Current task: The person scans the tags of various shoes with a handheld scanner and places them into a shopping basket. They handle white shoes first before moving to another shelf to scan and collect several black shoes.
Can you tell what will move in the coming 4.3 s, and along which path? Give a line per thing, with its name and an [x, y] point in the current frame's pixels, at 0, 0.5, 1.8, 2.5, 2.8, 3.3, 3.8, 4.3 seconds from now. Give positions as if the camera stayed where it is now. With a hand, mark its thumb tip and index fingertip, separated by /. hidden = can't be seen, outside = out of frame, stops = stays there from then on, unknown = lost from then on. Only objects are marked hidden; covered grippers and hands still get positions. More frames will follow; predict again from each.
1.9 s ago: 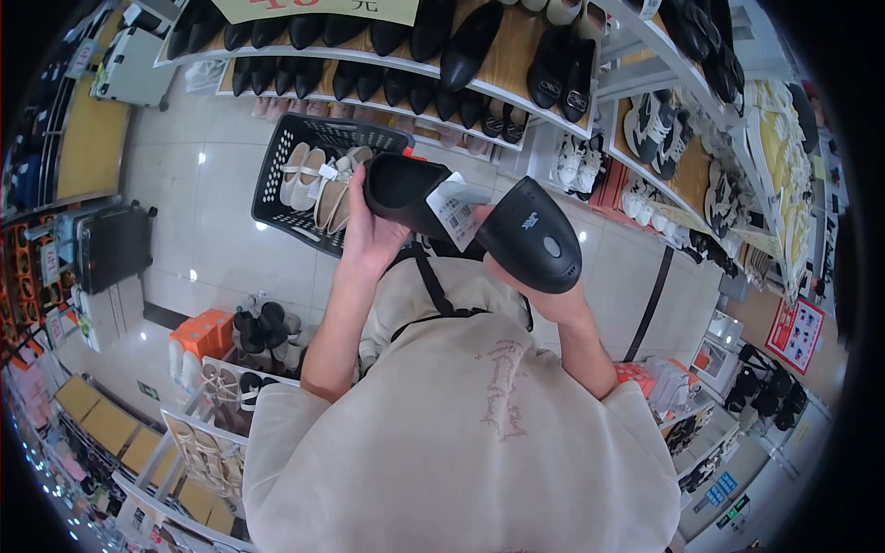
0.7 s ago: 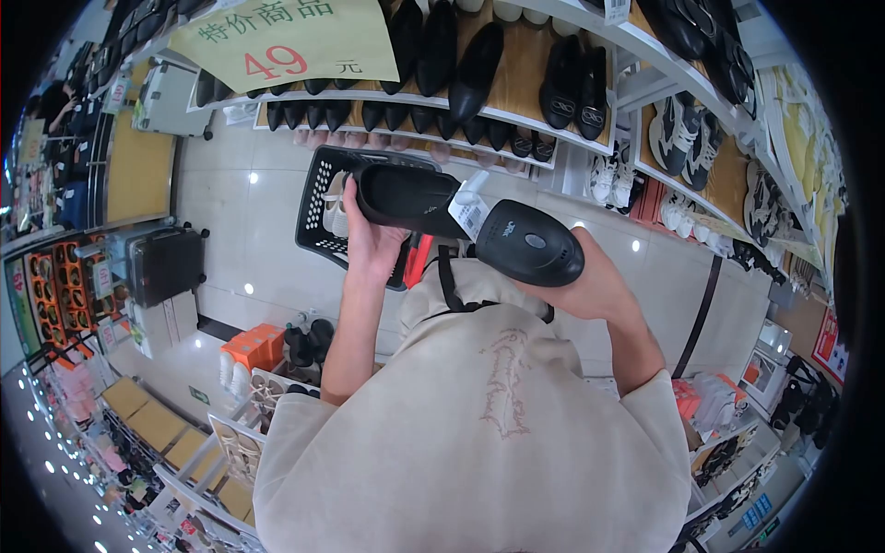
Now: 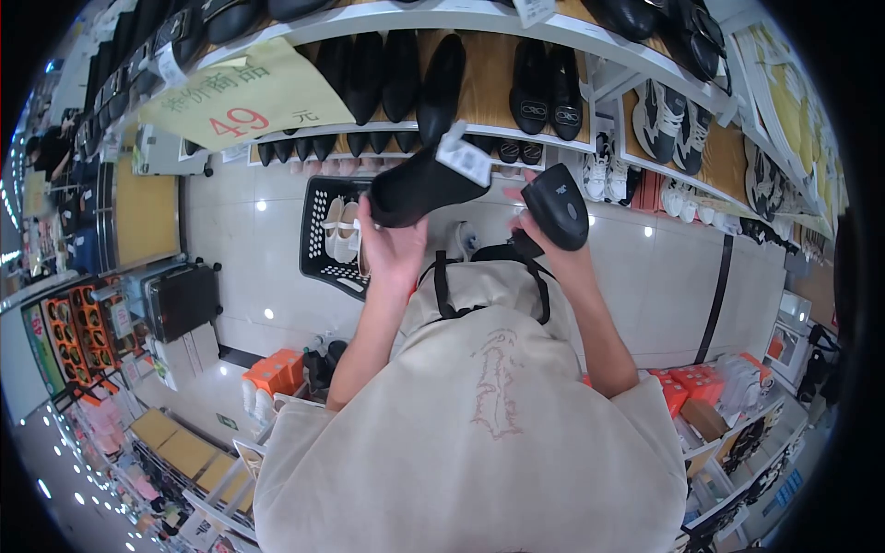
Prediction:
black handheld barcode scanner: [556, 209] [584, 148] [607, 214] [557, 219] [473, 224] [439, 305] [430, 349] [428, 347]
plain black pointed shoe with tag: [426, 184] [502, 158] [434, 85] [410, 180] [346, 281] [338, 247] [341, 221] [341, 229]
plain black pointed shoe: [441, 87] [441, 87] [481, 102] [437, 198] [369, 278] [352, 257] [352, 229] [355, 226]
left hand: [366, 198]/[394, 179] [488, 205]/[493, 199] [477, 106]/[453, 102] [418, 210]/[404, 221] [350, 291]/[345, 300] [333, 264]/[328, 267] [327, 245]/[328, 245] [371, 300]/[370, 302]
right hand: [522, 217]/[525, 182] [568, 147]/[560, 133] [585, 212]/[578, 199] [528, 224]/[525, 214] [452, 238]/[452, 230] [417, 312]/[422, 307] [413, 351]/[416, 348] [408, 351]/[412, 343]

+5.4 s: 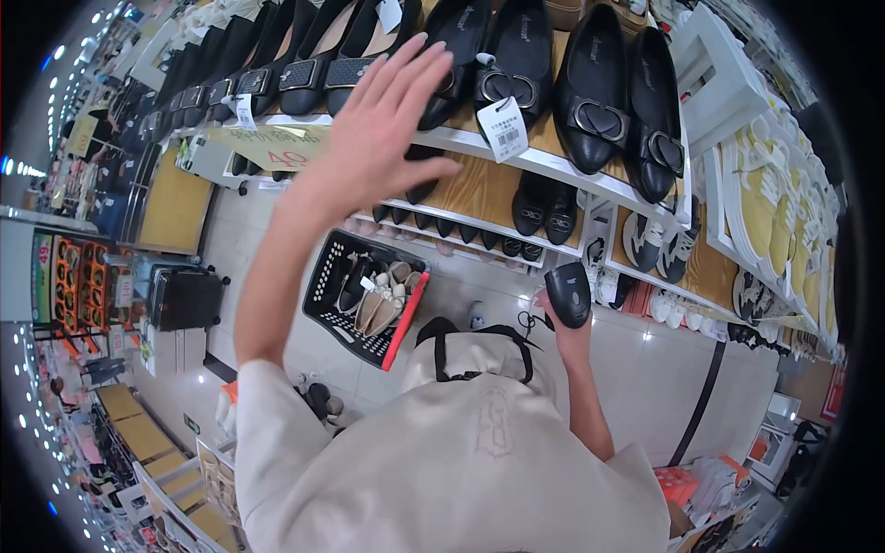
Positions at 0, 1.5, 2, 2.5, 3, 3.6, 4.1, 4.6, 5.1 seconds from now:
black handheld barcode scanner: [568, 294] [601, 306] [552, 351] [560, 353] [540, 365] [554, 358] [578, 361] [567, 372] [554, 382]
black buckle flat shoe: [449, 55] [574, 226] [522, 229] [504, 244] [510, 242] [505, 254] [544, 263] [544, 268] [540, 279]
left hand: [447, 141]/[448, 62] [539, 352]/[567, 308] [536, 266]/[500, 206] [506, 248]/[526, 205] [468, 239]/[522, 207] [450, 232]/[524, 225] [526, 238]/[516, 193] [534, 258]/[517, 201] [577, 278]/[555, 240]
right hand: [543, 302]/[543, 296] [563, 306]/[585, 267] [529, 337]/[555, 295] [509, 368]/[541, 302] [511, 345]/[541, 303] [509, 354]/[549, 298] [533, 354]/[577, 300] [531, 364]/[571, 314] [531, 368]/[568, 330]

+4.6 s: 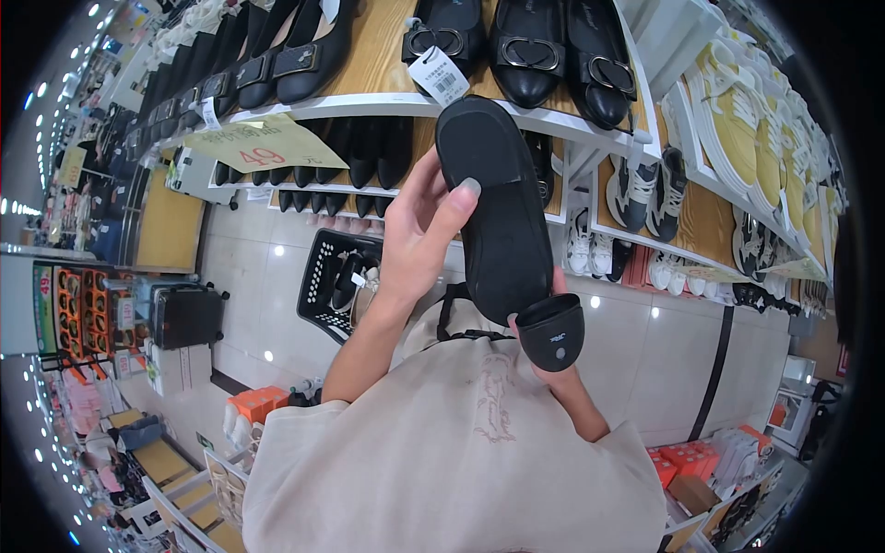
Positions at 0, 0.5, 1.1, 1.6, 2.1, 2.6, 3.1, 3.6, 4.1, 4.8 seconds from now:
black handheld barcode scanner: [550, 332] [533, 341] [595, 295] [580, 278] [543, 248] [507, 239] [524, 258] [533, 266] [575, 236] [564, 249]
black buckle flat shoe: [496, 210] [484, 218] [512, 211] [450, 209] [424, 122] [366, 52] [376, 11] [371, 61] stops
black buckle flat shoe with tag: [445, 35] [445, 35] [445, 35] [445, 35] [445, 35] [445, 35] [445, 35] [448, 38] [500, 171] [480, 224]
left hand: [469, 188]/[454, 143] [524, 206]/[499, 175] [442, 166]/[454, 146] [416, 174]/[414, 147] [487, 241]/[461, 197] [381, 108]/[361, 87] [419, 83]/[414, 14] [437, 150]/[453, 62] [464, 290]/[495, 268] [446, 263]/[423, 210]
right hand: [509, 326]/[546, 268] [506, 329]/[539, 279] [541, 311]/[570, 243] [546, 306]/[537, 250] [479, 268]/[485, 209] [461, 256]/[453, 206] [480, 273]/[471, 247] [492, 277]/[486, 258] [531, 230]/[544, 189] [505, 254]/[526, 217]

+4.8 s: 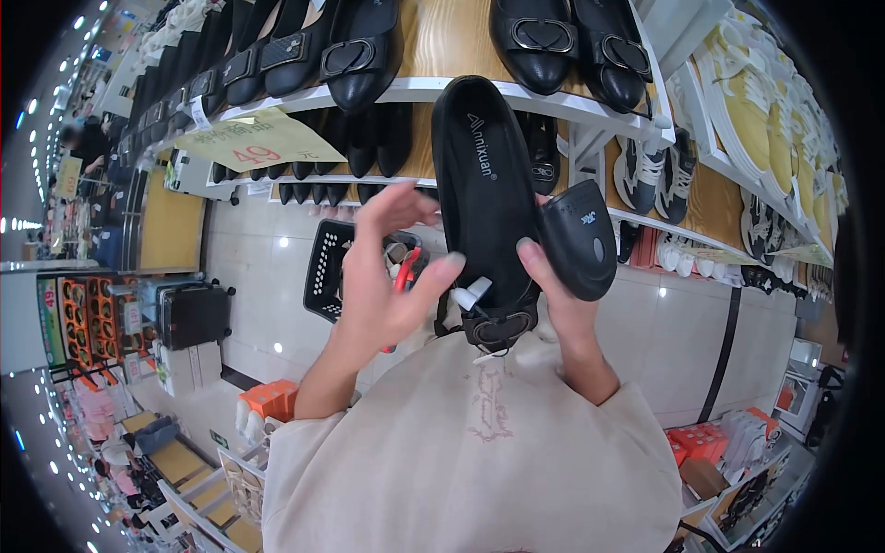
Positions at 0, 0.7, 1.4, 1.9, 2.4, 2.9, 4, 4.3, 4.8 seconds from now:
black handheld barcode scanner: [578, 241] [580, 245] [500, 315] [479, 380] [581, 398] [631, 339] [648, 266] [614, 221] [566, 184]
black buckle flat shoe with tag: [488, 214] [469, 239] [381, 311] [364, 371] [448, 444] [571, 428] [541, 246] [507, 215] [452, 186]
left hand: [454, 261]/[428, 204] [425, 223]/[412, 254] [371, 284]/[372, 289] [359, 350]/[357, 353] [419, 396]/[435, 391] [532, 373]/[527, 386] [569, 284]/[517, 233] [531, 266]/[488, 206] [489, 260]/[452, 178]
right hand: [516, 247]/[538, 207] [529, 266]/[542, 227] [444, 327]/[462, 306] [439, 368]/[452, 334] [531, 404]/[546, 365] [597, 374]/[610, 343] [603, 258]/[615, 214] [550, 209]/[582, 150] [493, 187]/[514, 141]

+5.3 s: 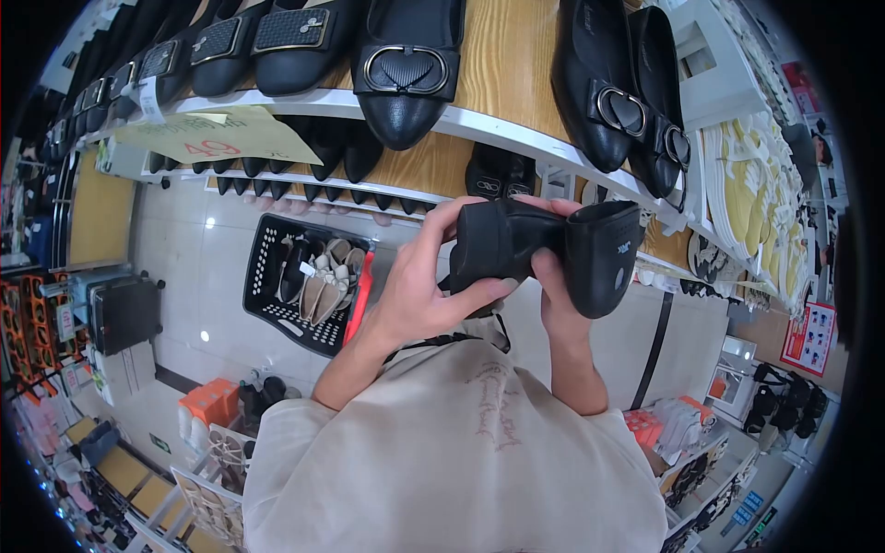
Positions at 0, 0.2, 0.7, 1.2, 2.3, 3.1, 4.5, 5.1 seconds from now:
black handheld barcode scanner: [602, 259] [594, 249] [590, 246] [567, 236] [532, 248] [472, 302] [591, 376] [599, 191]
black buckle flat shoe: [408, 66] [408, 66] [408, 66] [408, 66] [408, 66] [408, 66] [408, 66] [417, 25]
black buckle flat shoe with tag: [501, 245] [494, 240] [495, 236] [476, 237] [332, 206] [277, 222] [501, 203] [529, 76]
left hand: [506, 293]/[478, 202] [505, 280]/[476, 195] [497, 272]/[477, 196] [477, 269]/[465, 201] [213, 223]/[267, 123] [230, 242]/[260, 177] [513, 196]/[520, 183] [456, 64]/[451, 30]
right hand: [527, 255]/[554, 201] [526, 246]/[548, 193] [521, 246]/[540, 189] [510, 251]/[520, 206] [474, 267]/[482, 210] [471, 346]/[479, 319] [576, 267]/[488, 260] [542, 177]/[578, 117]

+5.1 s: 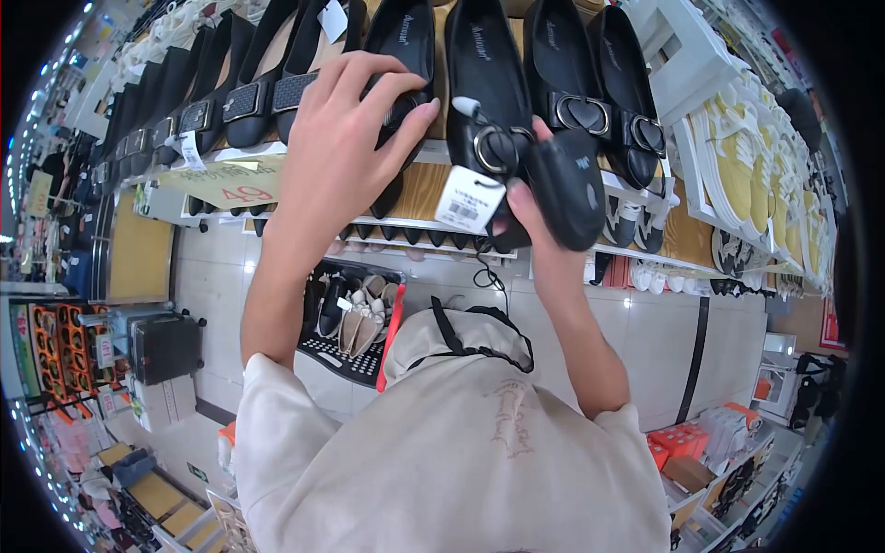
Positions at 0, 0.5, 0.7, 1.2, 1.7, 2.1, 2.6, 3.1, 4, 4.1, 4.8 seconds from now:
black handheld barcode scanner: [564, 189] [548, 174] [549, 179] [562, 241] [480, 500] [433, 507] [376, 473] [334, 463] [317, 454] [322, 458] [291, 408]
black buckle flat shoe: [398, 76] [396, 105] [398, 108] [392, 162] [370, 451] [366, 468] [308, 375] [341, 314] [339, 324] stops
black buckle flat shoe with tag: [485, 104] [475, 103] [477, 104] [485, 152] [431, 443] [394, 471] [331, 382] [362, 321] [370, 336] stops
left hand: [421, 107]/[413, 80] [423, 147]/[447, 99] [432, 167]/[467, 112] [494, 235]/[470, 192] [426, 519]/[414, 486] [385, 494]/[379, 483] [327, 415]/[323, 399] [353, 354]/[353, 340] [303, 400]/[306, 399] [300, 411]/[300, 411] [236, 383]/[231, 377]
right hand: [507, 186]/[539, 128] [496, 179]/[498, 166] [501, 177]/[503, 158] [510, 241]/[526, 195] [439, 507]/[459, 464] [429, 518]/[427, 495] [375, 483]/[377, 464] [331, 467]/[343, 452] [320, 464]/[320, 444] [321, 466]/[320, 447] [274, 405]/[281, 402]

